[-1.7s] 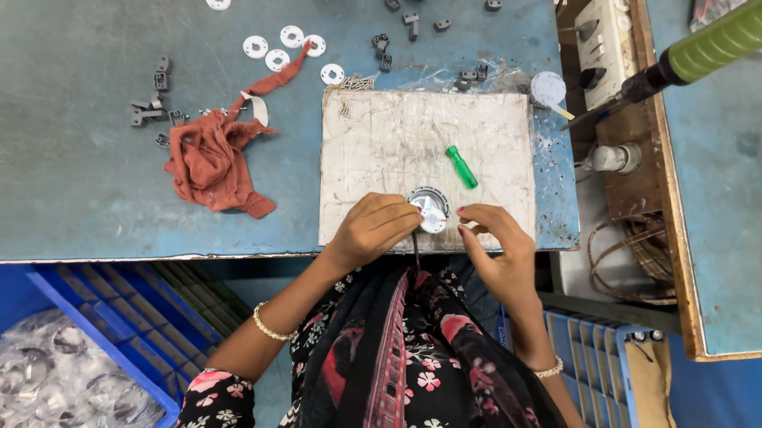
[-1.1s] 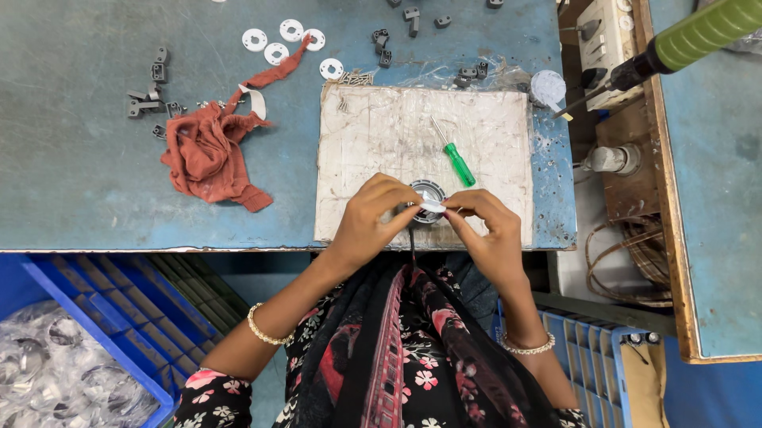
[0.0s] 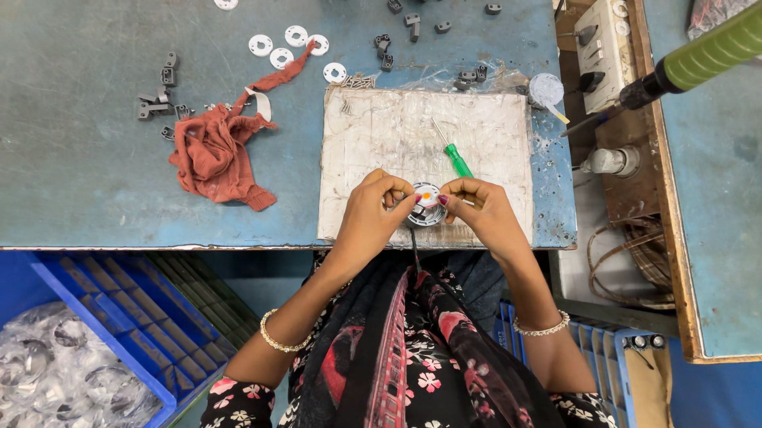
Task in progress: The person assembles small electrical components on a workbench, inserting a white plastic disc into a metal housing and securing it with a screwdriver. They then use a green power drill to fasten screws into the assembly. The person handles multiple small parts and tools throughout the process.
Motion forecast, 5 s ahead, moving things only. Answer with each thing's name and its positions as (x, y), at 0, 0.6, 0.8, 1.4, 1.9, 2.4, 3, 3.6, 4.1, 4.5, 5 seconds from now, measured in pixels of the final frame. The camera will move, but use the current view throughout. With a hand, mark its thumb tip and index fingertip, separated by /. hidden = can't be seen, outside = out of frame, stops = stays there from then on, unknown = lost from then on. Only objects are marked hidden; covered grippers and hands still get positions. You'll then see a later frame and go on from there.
round grey metal lamp housing with cable: (426, 206) (426, 206) (426, 206) (426, 206) (426, 206) (426, 206) (426, 206) (426, 206) (414, 211) stops
white LED disc with yellow center: (426, 196) (427, 198) (428, 197) (427, 201) (425, 202) (428, 203) (426, 203) (425, 204) (426, 210) (424, 214) (422, 217)
left hand: (416, 199)/(411, 193) (419, 201)/(411, 196) (417, 200)/(411, 198) (417, 202)/(411, 197) (414, 203)/(411, 202) (415, 201)/(413, 200) (418, 206)/(411, 200) (415, 207)/(410, 204) (428, 242)/(399, 181) (433, 241)/(397, 203) (434, 241)/(396, 211)
right hand: (443, 200)/(438, 198) (440, 197)/(437, 199) (440, 198)/(436, 197) (441, 204)/(435, 204) (441, 207)/(435, 204) (441, 206)/(435, 205) (442, 209)/(438, 206) (441, 209)/(437, 207) (440, 212)/(436, 213) (439, 215)/(437, 213) (434, 217)/(437, 218)

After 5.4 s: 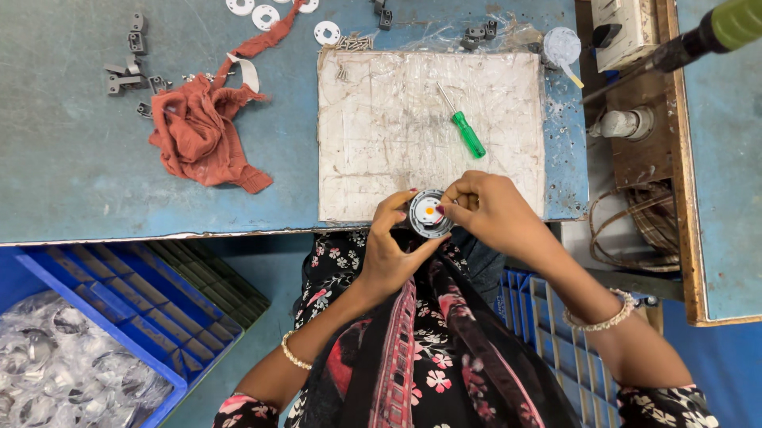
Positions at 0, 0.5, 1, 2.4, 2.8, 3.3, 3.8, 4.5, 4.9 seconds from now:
left hand: (445, 237)/(402, 211) (441, 243)/(401, 214) (434, 242)/(425, 230) (420, 243)/(428, 236) (425, 241)/(433, 225) (420, 243)/(433, 223) (417, 238)/(429, 225) (404, 238)/(430, 230) (411, 237)/(430, 225)
right hand: (441, 210)/(444, 204) (445, 215)/(448, 208) (448, 212)/(451, 209) (452, 212)/(433, 204) (471, 214)/(464, 206) (417, 249)/(411, 252) (424, 247)/(417, 245) (434, 243)/(427, 197) (432, 241)/(424, 197)

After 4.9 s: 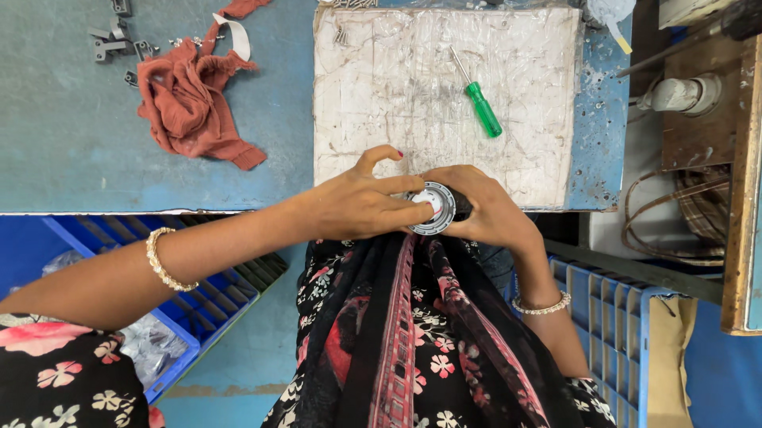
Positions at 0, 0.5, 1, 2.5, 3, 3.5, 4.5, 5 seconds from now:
white LED disc with yellow center: (427, 204) (428, 201) (428, 200) (437, 205) (435, 202) (435, 200) (440, 198) (442, 196)
left hand: (407, 224)/(429, 213) (407, 229)/(427, 193) (401, 214)/(434, 221) (417, 230)/(431, 223) (413, 228)/(428, 226) (412, 224)/(430, 219) (424, 231)/(435, 213) (425, 227)/(437, 207)
right hand: (434, 227)/(428, 177) (434, 226)/(427, 174) (432, 229)/(427, 176) (438, 228)/(429, 177) (436, 227)/(427, 180) (434, 223)/(427, 176) (536, 46)/(531, 34) (526, 36)/(534, 36)

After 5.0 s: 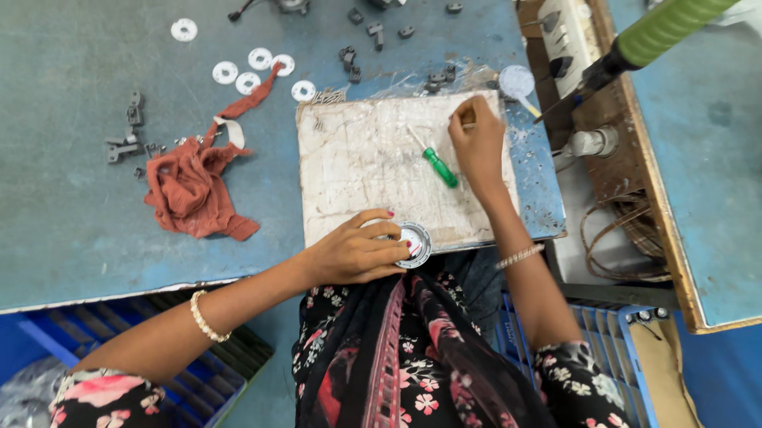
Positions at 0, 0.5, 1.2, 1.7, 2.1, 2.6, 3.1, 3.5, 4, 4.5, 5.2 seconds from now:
green electric power screwdriver: (652, 36) (652, 36) (652, 36) (697, 28) (685, 14) (608, 91) (568, 134) (557, 124) (553, 131) (568, 121) (552, 130)
left hand: (400, 273)/(407, 253) (403, 268)/(411, 245) (408, 266)/(412, 245) (407, 265)/(411, 246) (404, 266)/(410, 245) (401, 263)/(407, 244) (397, 263)/(404, 240) stops
right hand: (452, 114)/(458, 113) (528, 133)/(526, 131) (540, 117)/(546, 121) (537, 139)/(551, 127) outside (761, 98)/(567, 88) (679, 179)/(515, 141) (626, 183)/(502, 135) (614, 193)/(496, 143) (664, 185)/(518, 133) (618, 198)/(495, 137)

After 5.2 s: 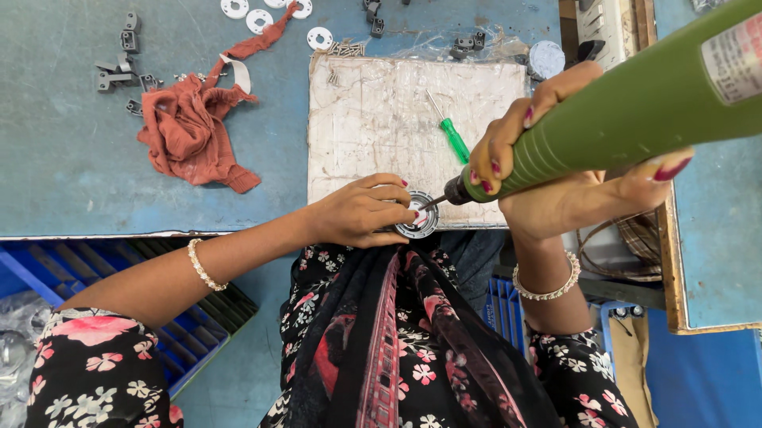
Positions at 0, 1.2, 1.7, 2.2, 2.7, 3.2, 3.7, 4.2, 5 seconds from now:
round grey metal lamp housing with cable: (417, 215) (406, 190) (407, 191) (400, 191) (400, 191) (400, 191) (400, 191) (400, 191) (429, 201)
white LED disc with yellow center: (417, 215) hidden (403, 192) (398, 191) (398, 191) (398, 191) (398, 191) (410, 195) (429, 203)
green electric power screwdriver: (613, 113) (705, 146) (721, 74) (709, 73) (723, 163) (708, 199) (689, 210) (688, 213) (681, 184)
left hand: (402, 244)/(412, 217) (421, 229)/(413, 181) (435, 216)/(401, 157) (385, 196)/(366, 163) (492, 234)/(478, 206) (483, 241)/(485, 235) (476, 245)/(491, 246) (446, 255)/(427, 167) (423, 232)/(427, 199)
right hand: (682, 192)/(541, 117) outside/(749, 126) outside/(749, 33) outside/(732, 37) outside outside outside outside outside/(742, 178)

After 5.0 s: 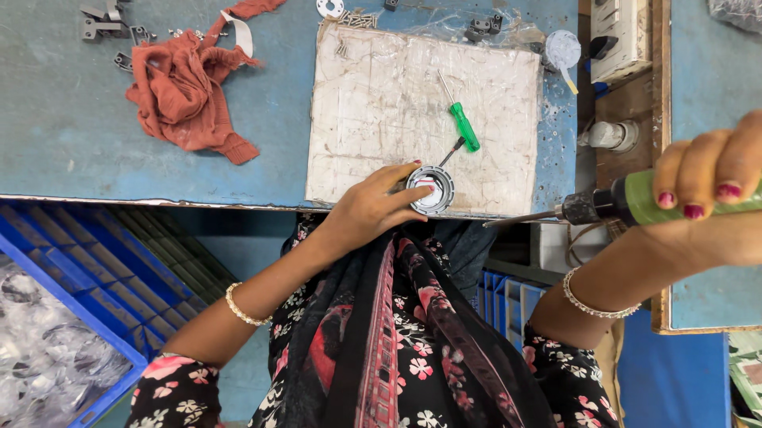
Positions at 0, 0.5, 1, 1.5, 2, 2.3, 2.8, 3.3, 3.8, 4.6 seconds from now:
round grey metal lamp housing with cable: (430, 190) (431, 190) (430, 188) (430, 190) (433, 187) (433, 185) (430, 187) (428, 191) (432, 169) (419, 167)
white LED disc with yellow center: (430, 193) (431, 192) (429, 191) (429, 193) (431, 191) (432, 189) (431, 189) (428, 193) (435, 170) (419, 167)
green electric power screwdriver: (679, 194) (671, 191) (671, 192) (670, 194) (652, 183) (659, 148) (660, 118) (676, 127) (687, 132) (674, 72)
left hand: (421, 222)/(429, 188) (425, 218)/(427, 187) (426, 218)/(428, 189) (423, 220)/(426, 195) (425, 219)/(429, 189) (425, 219)/(432, 185) (423, 218)/(430, 162) (423, 219)/(429, 155) (439, 206)/(441, 120) (446, 194)/(407, 141)
right hand: outside/(744, 193) outside/(727, 187) outside/(722, 193) outside/(716, 202) (694, 174)/(690, 179) (744, 127)/(706, 137) outside/(710, 95) outside/(702, 108) outside/(689, 127) (737, 126)/(638, 73)

